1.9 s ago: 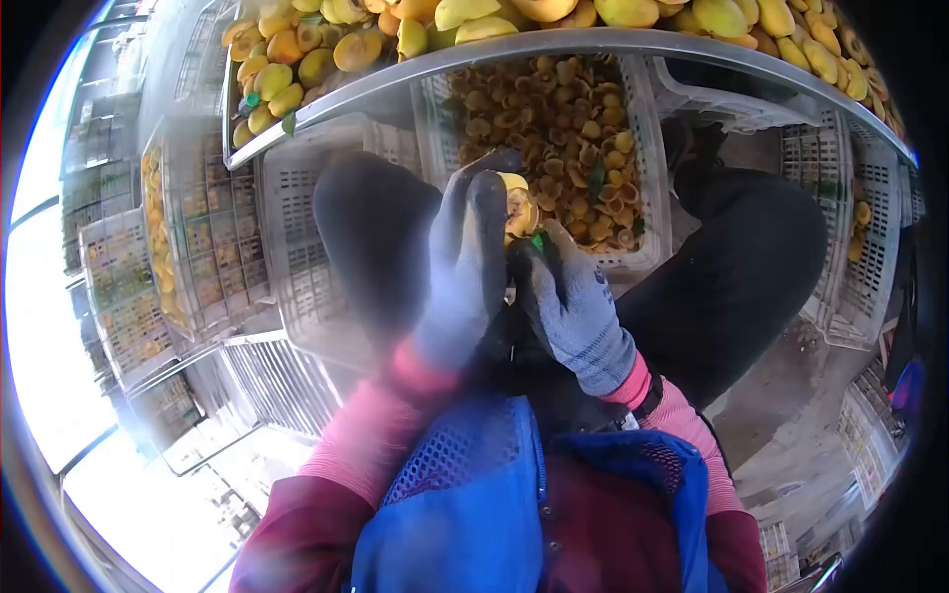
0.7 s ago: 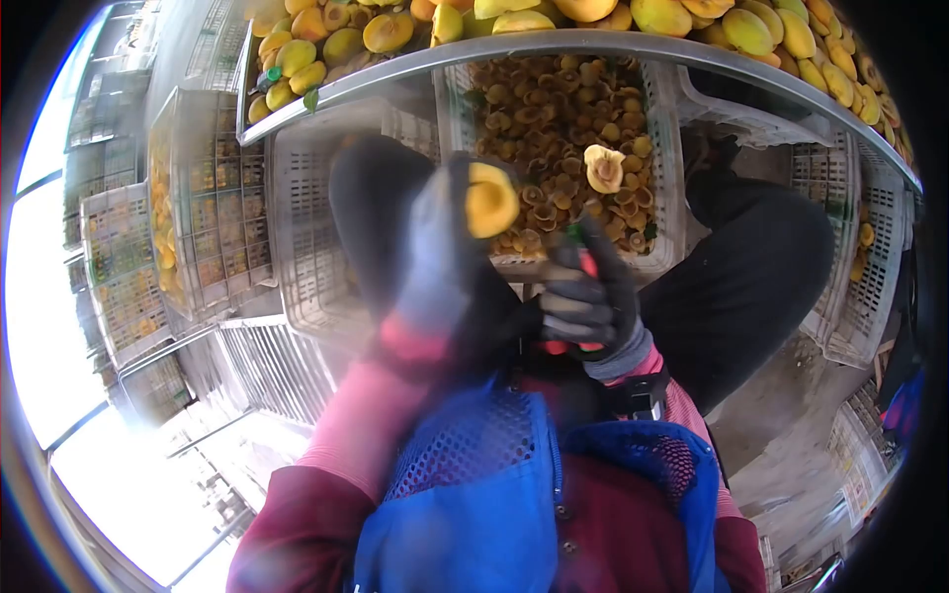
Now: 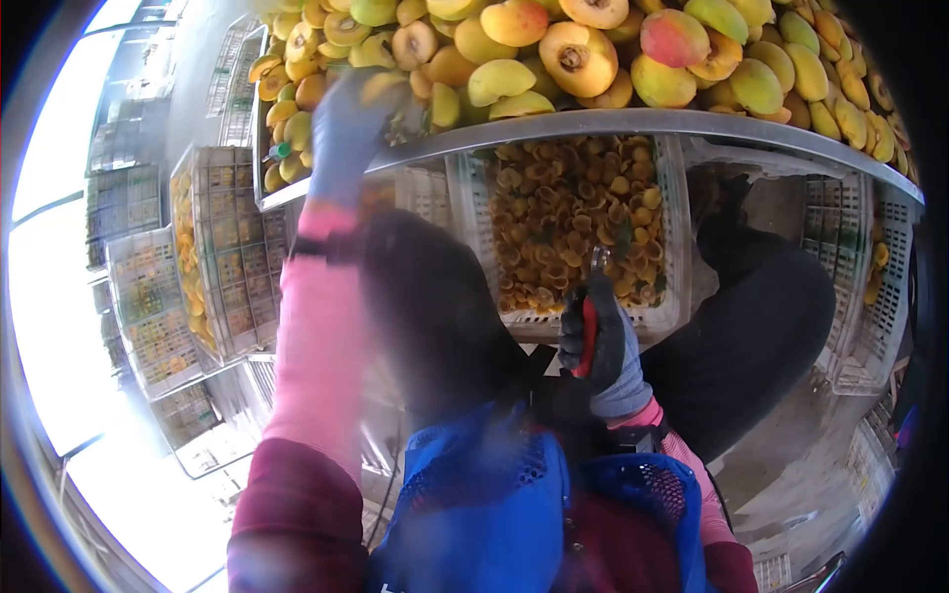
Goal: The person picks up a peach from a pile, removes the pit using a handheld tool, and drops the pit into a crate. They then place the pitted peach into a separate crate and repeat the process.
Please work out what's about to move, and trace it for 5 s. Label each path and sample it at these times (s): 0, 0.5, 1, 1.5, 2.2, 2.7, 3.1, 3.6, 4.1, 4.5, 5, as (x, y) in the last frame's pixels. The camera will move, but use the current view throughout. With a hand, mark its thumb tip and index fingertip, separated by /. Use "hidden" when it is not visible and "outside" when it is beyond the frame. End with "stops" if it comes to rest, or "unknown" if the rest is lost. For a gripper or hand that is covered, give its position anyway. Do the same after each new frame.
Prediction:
red-handled pitting tool: (590, 311) (583, 293) (559, 337) (568, 326) (553, 337) (558, 332) (562, 334) (562, 377) (565, 364) (555, 380) (586, 352)
yellow peach half: (383, 89) (543, 264) (540, 286) (548, 287) (532, 318) (542, 306) (545, 305) (554, 308) (565, 309) (540, 316) (512, 315)
peach pit: hidden hidden hidden hidden hidden hidden hidden hidden (554, 327) (547, 333) (590, 305)
left hand: (401, 87)/(379, 77) (528, 263)/(544, 241) (510, 296)/(513, 265) (541, 304)/(546, 257) (534, 309)/(547, 281) (532, 296)/(544, 292) (534, 288)/(546, 278) (558, 297)/(568, 284) (560, 299)/(585, 297) (550, 314)/(561, 299) (486, 297)/(507, 274)
right hand: (600, 286)/(578, 302) (577, 295)/(558, 283) (551, 352)/(564, 326) (556, 352)/(561, 321) (545, 356)/(551, 316) (545, 354)/(550, 318) (549, 354)/(562, 313) (568, 338)/(537, 378) (575, 335)/(564, 377) (567, 344)/(546, 389) (600, 323)/(590, 372)

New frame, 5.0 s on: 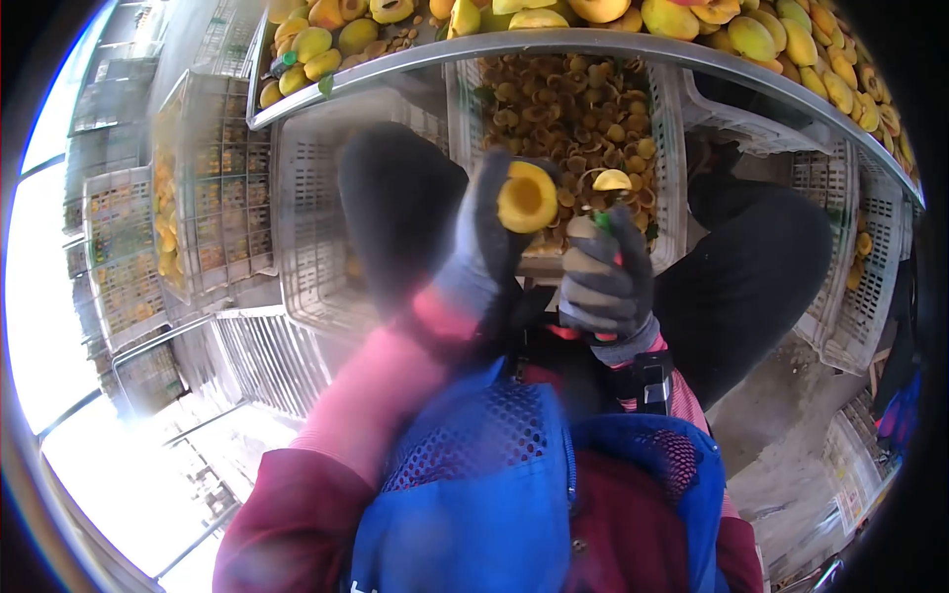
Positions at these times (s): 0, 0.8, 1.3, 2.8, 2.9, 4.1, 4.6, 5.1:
red-handled pitting tool: (607, 233) (585, 210) (606, 167) (645, 200) (572, 229) (586, 264) (570, 261) (579, 228)
yellow peach half: (390, 9) outside (522, 103) (513, 184) (541, 191) (573, 209) (381, 168) hidden
peach pit: hidden hidden hidden hidden hidden (574, 217) (556, 213) (579, 180)
left hand: (503, 165)/(523, 154) (408, 0)/outside (510, 115)/(502, 97) (498, 157)/(506, 164) (541, 178)/(519, 138) (572, 190)/(580, 191) (378, 160)/(357, 142) outside
right hand: (618, 207)/(615, 249) (583, 191)/(562, 190) (585, 165)/(587, 144) (623, 197)/(632, 183) (572, 245)/(581, 226) (594, 231)/(580, 271) (576, 225)/(566, 250) (592, 191)/(567, 220)

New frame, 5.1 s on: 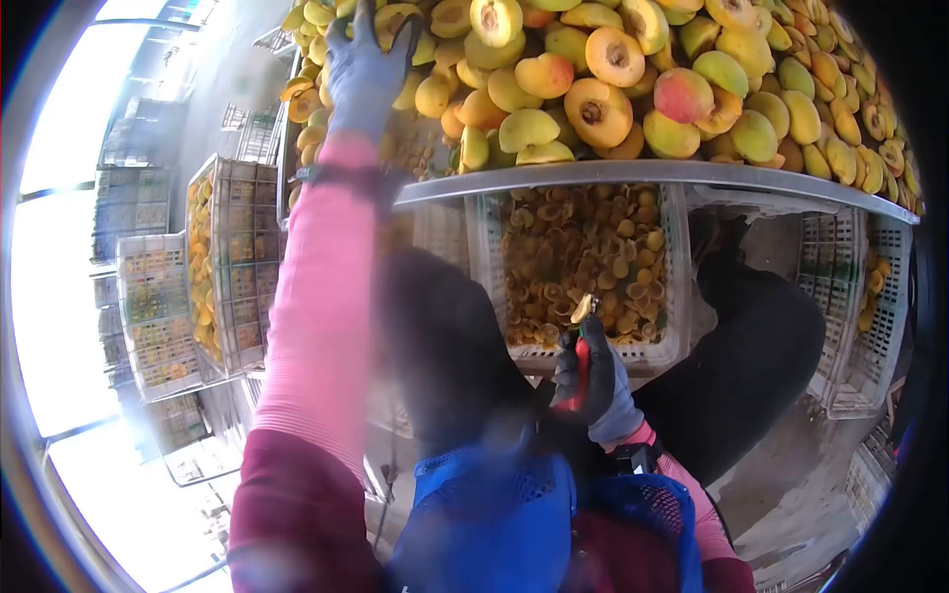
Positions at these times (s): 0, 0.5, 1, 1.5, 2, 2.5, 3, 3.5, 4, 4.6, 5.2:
red-handled pitting tool: (581, 353) (587, 347) (594, 314) (567, 354) (569, 372) (568, 407) (571, 396) (575, 381) (573, 355) (593, 316) (554, 374)
yellow peach half: hidden hidden (553, 321) (537, 323) (551, 336) (559, 350) (573, 343) (346, 289) hidden hidden hidden
yellow-green peach half: hidden (431, 144) (431, 144) (431, 144) (431, 144) (431, 144) (431, 144) (431, 144) (425, 138) (535, 307) (538, 337)
left hand: (414, 26)/(367, 3) (433, 96)/(409, 68) (533, 284)/(540, 281) (530, 322)/(520, 293) (538, 329)/(543, 303) (553, 351)/(553, 317) (554, 327)/(570, 322) (344, 281)/(335, 268) (440, 150)/(417, 118) (528, 324)/(514, 244) (516, 337)/(522, 314)
right hand: (594, 320)/(572, 345) (597, 322)/(574, 343) (577, 317)/(584, 295) (556, 375)/(567, 360) (555, 390)/(567, 373) (578, 375)/(558, 422) (587, 374)/(582, 424) (579, 350)/(561, 366) (574, 333)/(550, 340) (569, 315)/(559, 290) (545, 390)/(555, 375)

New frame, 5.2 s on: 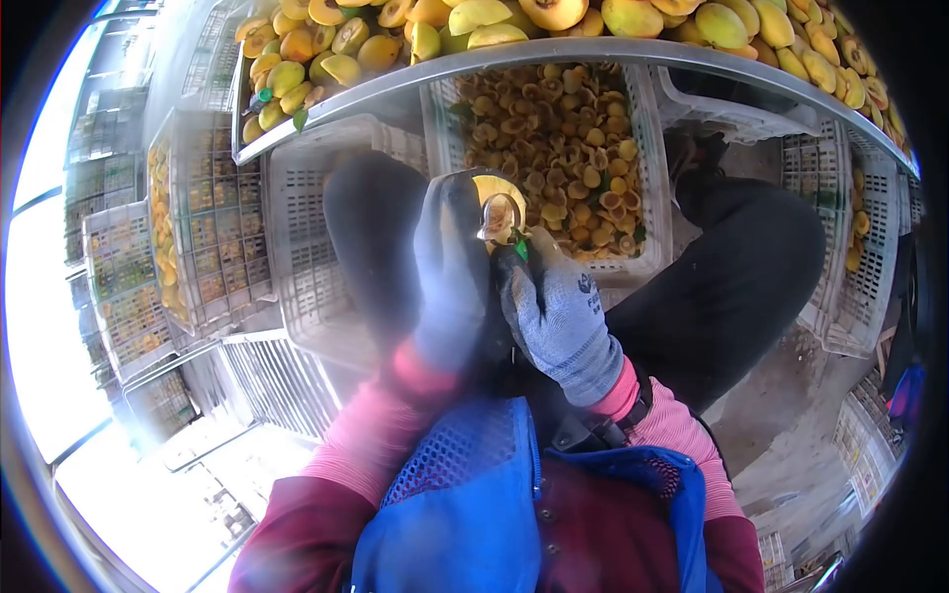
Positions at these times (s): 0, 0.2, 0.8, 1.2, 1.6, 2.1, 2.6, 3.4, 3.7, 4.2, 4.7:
red-handled pitting tool: (520, 249) (523, 255) (525, 258) (539, 250) (531, 288) (573, 248) (554, 251) (584, 183) (562, 202) (531, 247) (533, 245)
yellow-green peach half: (498, 209) (505, 215) (517, 220) (519, 206) (528, 219) (493, 216) hidden hidden hidden hidden hidden
orange-yellow peach half: (340, 70) (340, 70) (340, 70) (340, 70) (340, 70) (340, 70) (340, 70) (527, 177) (512, 199) (499, 206) (510, 209)
left hand: (469, 199)/(477, 179) (479, 205)/(482, 179) (497, 209)/(498, 184) (497, 192)/(497, 164) (508, 204)/(512, 178) (480, 186)/(501, 183) (299, 144)/(277, 132) (493, 182)/(484, 123) (498, 181)/(504, 163) (486, 211)/(481, 176) (508, 239)/(504, 178)
right hand: (511, 268)/(521, 251) (512, 278)/(516, 253) (532, 263)/(518, 266) (528, 278)/(542, 226) (543, 254)/(516, 300) (582, 216)/(560, 250) (566, 215)/(537, 240) (562, 191)/(550, 182) (540, 223)/(540, 182) (517, 268)/(536, 232) (521, 279)/(530, 238)

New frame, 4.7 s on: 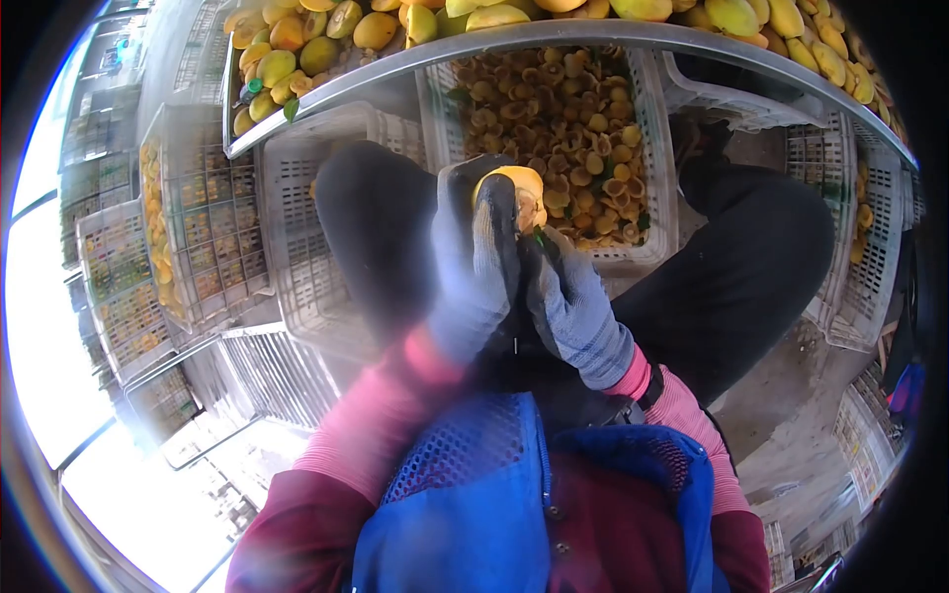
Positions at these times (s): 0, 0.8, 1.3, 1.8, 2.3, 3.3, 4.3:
red-handled pitting tool: (538, 236) (553, 281) (558, 261) (571, 226) (571, 233) (585, 207) (548, 254)
orange-yellow peach half: (513, 199) (541, 220) (300, 194) hidden hidden hidden hidden
orange-yellow peach half: (375, 30) (375, 30) (375, 30) (373, 34) (371, 37) (529, 180) (548, 213)
left hand: (512, 230)/(508, 166) (537, 206)/(558, 192) (284, 172)/(285, 157) (378, 45)/outside (366, 55)/(349, 30) (528, 177)/(507, 144) (541, 184)/(557, 177)
right hand: (526, 273)/(534, 228) (568, 244)/(553, 295) (564, 223)/(542, 260) (583, 194)/(557, 227) (579, 205)/(558, 230) (550, 222)/(568, 182) (557, 276)/(524, 276)

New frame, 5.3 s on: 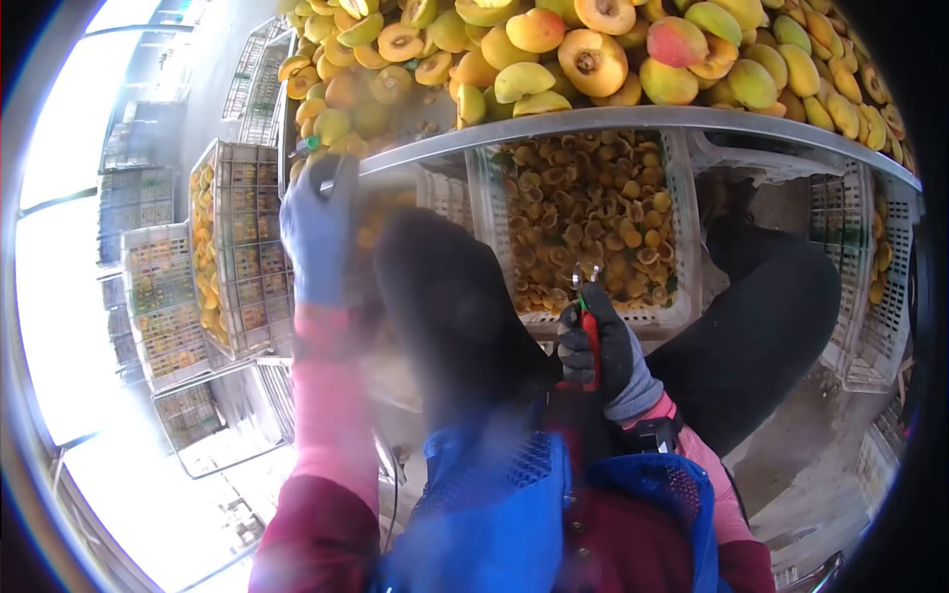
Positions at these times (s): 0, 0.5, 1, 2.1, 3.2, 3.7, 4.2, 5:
red-handled pitting tool: (587, 323) (600, 299) (607, 305) (599, 308) (591, 316) (588, 373) (589, 344) (596, 319)
yellow peach half: (390, 83) (390, 83) (424, 101) (552, 283) (591, 301) (583, 317) (587, 304) hidden
left hand: (352, 159)/(335, 158) (404, 93)/(383, 83) (422, 107)/(410, 91) (513, 243)/(541, 250) (579, 290)/(582, 251) (580, 291)/(589, 276) (589, 277)/(593, 267) (388, 118)/(355, 117)
right hand: (593, 289)/(577, 321) (603, 273)/(588, 296) (613, 279)/(596, 295) (565, 330)/(578, 320) (569, 350)/(577, 315) (594, 340)/(571, 380) (606, 320)/(599, 370) (602, 284)/(583, 316)

